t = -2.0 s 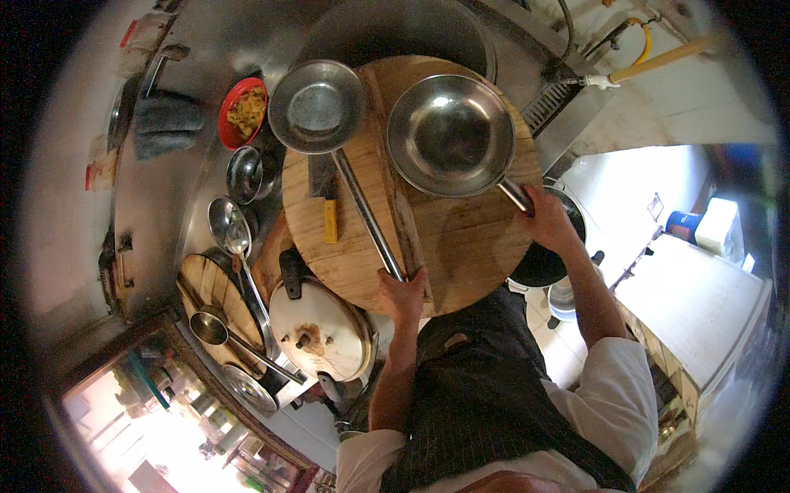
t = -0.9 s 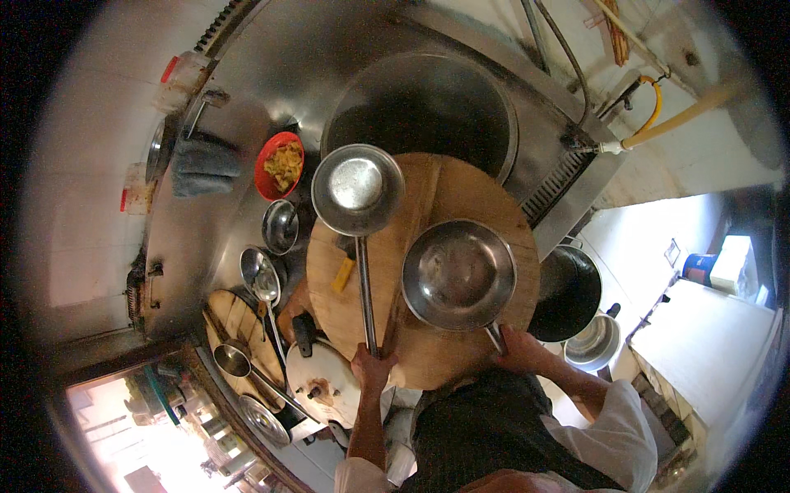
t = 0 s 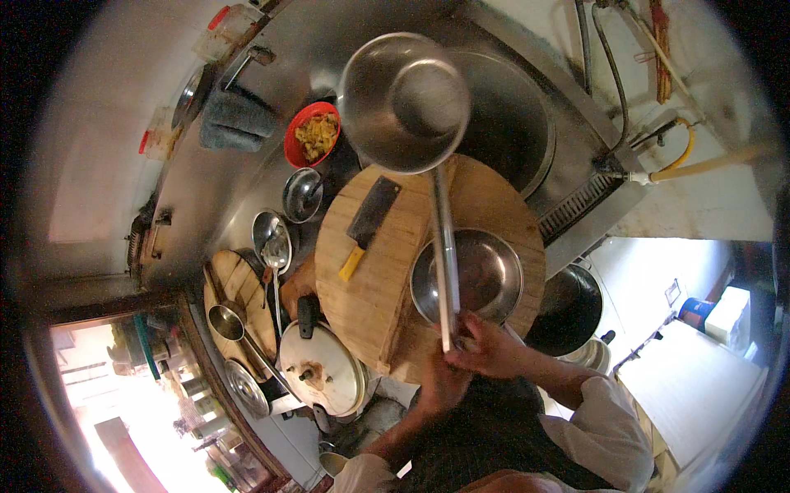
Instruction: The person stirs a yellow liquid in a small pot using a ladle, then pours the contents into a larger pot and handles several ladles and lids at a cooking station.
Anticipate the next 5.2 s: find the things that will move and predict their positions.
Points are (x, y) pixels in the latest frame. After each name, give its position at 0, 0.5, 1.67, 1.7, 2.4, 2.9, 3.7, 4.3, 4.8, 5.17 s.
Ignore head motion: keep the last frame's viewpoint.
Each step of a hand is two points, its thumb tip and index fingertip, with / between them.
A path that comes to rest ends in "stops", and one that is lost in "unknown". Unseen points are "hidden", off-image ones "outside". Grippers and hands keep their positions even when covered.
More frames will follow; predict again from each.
large long-handled steel ladle: (420, 138) (474, 78) (438, 148) (440, 147) (449, 107) (285, 314) (284, 492) outside (235, 474) (308, 161)
left hand: (468, 358)/(455, 346) (399, 347)/(385, 341) (390, 353)/(377, 354) (390, 352)/(377, 352) (377, 346)/(362, 345) (366, 334)/(344, 323) (475, 432)/(473, 432) (503, 416)/(504, 417) (466, 428)/(466, 427) (438, 419)/(439, 418)
right hand: (463, 336)/(464, 316) (532, 190)/(540, 183) (491, 187)/(497, 198) (493, 184)/(499, 195) (546, 206)/(538, 210) (460, 427)/(450, 408) (314, 480)/(314, 476) (311, 490)/(303, 488) (296, 473)/(295, 465) (459, 273)/(459, 247)

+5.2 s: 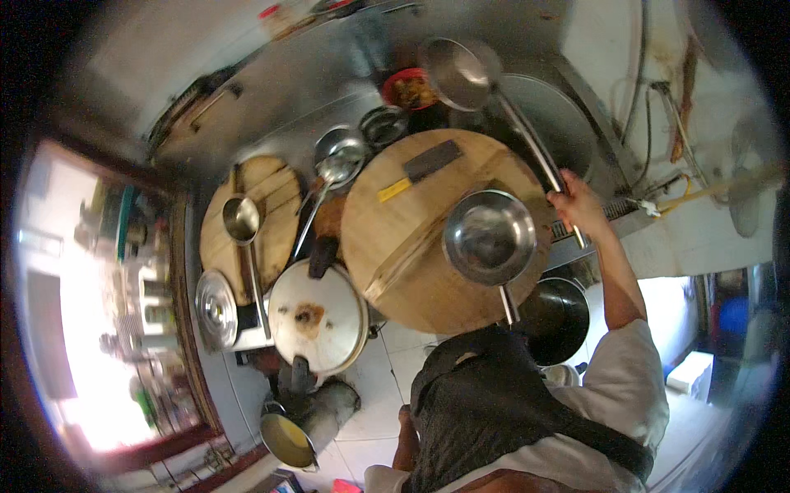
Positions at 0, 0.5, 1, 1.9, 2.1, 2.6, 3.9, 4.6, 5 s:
large long-handled steel ladle: (478, 81) (548, 131) (507, 142) (359, 139) (248, 304) (232, 447) (539, 104) (509, 142) (501, 110)
left hand: (417, 403)/(416, 404) (410, 389)/(409, 392) (415, 388)/(415, 391) (430, 393)/(432, 394) (439, 411)/(439, 411) (480, 425)/(483, 424) (411, 404)/(409, 404) (422, 395)/(424, 394) (422, 393)/(424, 392)
right hand: (552, 196)/(552, 182) (567, 187)/(571, 189) (543, 175)/(541, 180) (501, 212)/(489, 211) (373, 330)/(371, 324) (280, 432)/(277, 425) (570, 175)/(577, 166) (538, 181)/(541, 191) (547, 150)/(541, 155)

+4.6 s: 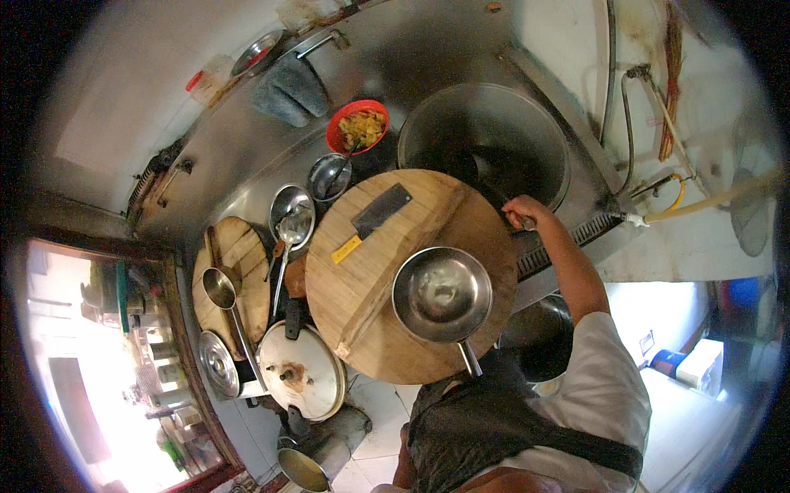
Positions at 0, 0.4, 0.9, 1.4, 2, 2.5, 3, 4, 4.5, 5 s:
large long-handled steel ladle: (465, 169) (442, 144) (297, 209) (221, 438) outside (225, 485) (404, 142) (460, 168) (422, 135) (223, 363)
left hand: (416, 423)/(418, 422) (417, 421)/(419, 419) (427, 419)/(428, 417) (449, 441)/(451, 443) (482, 437)/(486, 438) (446, 445)/(448, 448) (414, 432)/(413, 432) (412, 420)/(413, 418) (416, 416)/(418, 413) (430, 432)/(429, 431)
right hand: (503, 208)/(507, 218) (502, 181)/(496, 188) (435, 283)/(421, 277) (280, 443)/(279, 433) (292, 476)/(280, 471) (281, 479)/(278, 473) (499, 270)/(504, 231) (504, 201)/(512, 207) (512, 203)/(511, 203) (341, 419)/(326, 389)

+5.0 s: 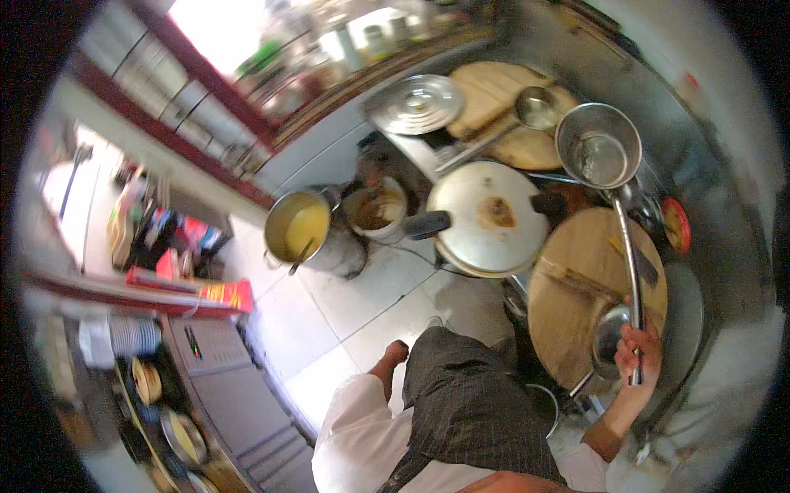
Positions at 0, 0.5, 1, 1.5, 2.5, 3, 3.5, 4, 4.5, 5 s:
large long-handled steel ladle: (607, 169) (307, 161) (249, 185) (630, 142) (670, 319) (712, 303) (691, 218) (344, 148) (253, 178) (448, 107)
left hand: (407, 355)/(406, 352) (406, 392)/(404, 393) (397, 380)/(397, 383) (399, 349)/(399, 351) (432, 338)/(430, 336) (430, 338)/(430, 336) (418, 347)/(417, 345) (392, 378)/(391, 378) (399, 392)/(400, 395) (388, 357)/(390, 357)
right hand: (637, 331)/(634, 301) (382, 233)/(378, 209) (349, 246)/(338, 213) (631, 305)/(633, 275) (653, 352)/(650, 356) (691, 359)/(690, 357) (683, 354)/(681, 331) (434, 243)/(429, 216) (350, 242)/(337, 211) (515, 270)/(507, 239)

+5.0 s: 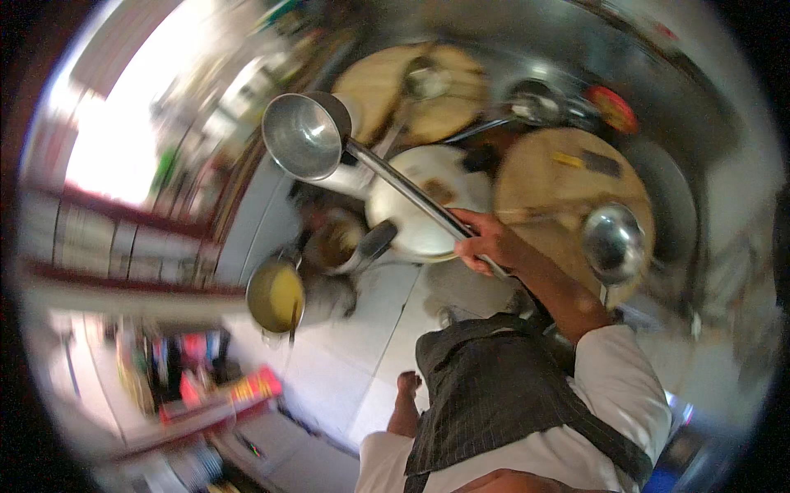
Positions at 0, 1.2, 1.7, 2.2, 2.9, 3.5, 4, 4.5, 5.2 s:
large long-handled steel ladle: (327, 141) (656, 201) (694, 186) (720, 192) (615, 112) (242, 253) (222, 256) (281, 185) (289, 187)
large round wooden lid: (571, 212) (571, 212) (584, 216) (599, 220) (615, 225) (579, 219) stops
wide short-handled steel scoop: (614, 244) (614, 244) (614, 244) (642, 247) (666, 232) (648, 236) stops
dark slim stirring ladle: (294, 320) (294, 320) (294, 320) (294, 320) (294, 320) (294, 320) (294, 320) (271, 304) (272, 300)
left hand: (416, 368)/(418, 368) (448, 320)/(445, 321) (531, 237)/(530, 217) (553, 240)/(550, 225) (556, 271)/(555, 265) (385, 357)/(384, 355) (307, 335)/(315, 336) (287, 327)/(288, 328) (282, 323)/(282, 329)
right hand: (463, 251)/(445, 225) (652, 243)/(652, 249) (693, 247)/(690, 244) (714, 269)/(710, 256) (680, 282)/(668, 246) (355, 305)/(339, 274) (322, 289)/(301, 264) (333, 284)/(338, 252) (329, 291)/(342, 262)

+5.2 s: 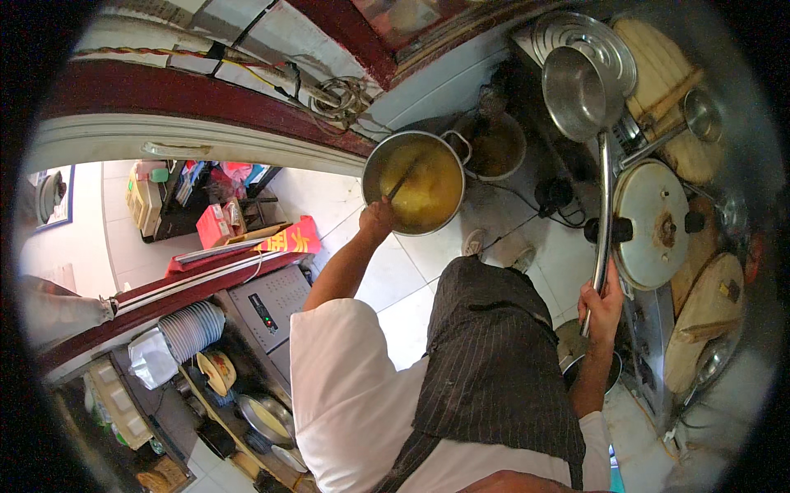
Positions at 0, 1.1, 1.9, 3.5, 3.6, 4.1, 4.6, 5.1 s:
large long-handled steel ladle: (594, 113) (636, 141) (713, 201) (732, 255) (729, 258) (733, 260) (728, 262) (730, 268)
dark slim stirring ladle: (399, 182) (418, 210) (399, 190) (399, 188) (410, 208) (408, 206) (418, 205) (416, 208)
left hand: (390, 211)/(384, 215) (399, 237)/(400, 237) (390, 221)/(386, 213) (387, 222)/(386, 212) (383, 241)/(387, 234) (402, 237)/(402, 232) (398, 234)/(409, 222) (397, 235)/(404, 226)
right hand: (587, 285)/(606, 253) (612, 303)/(622, 273) (656, 331)/(666, 305) (663, 353)/(676, 332) (661, 353)/(673, 334) stops

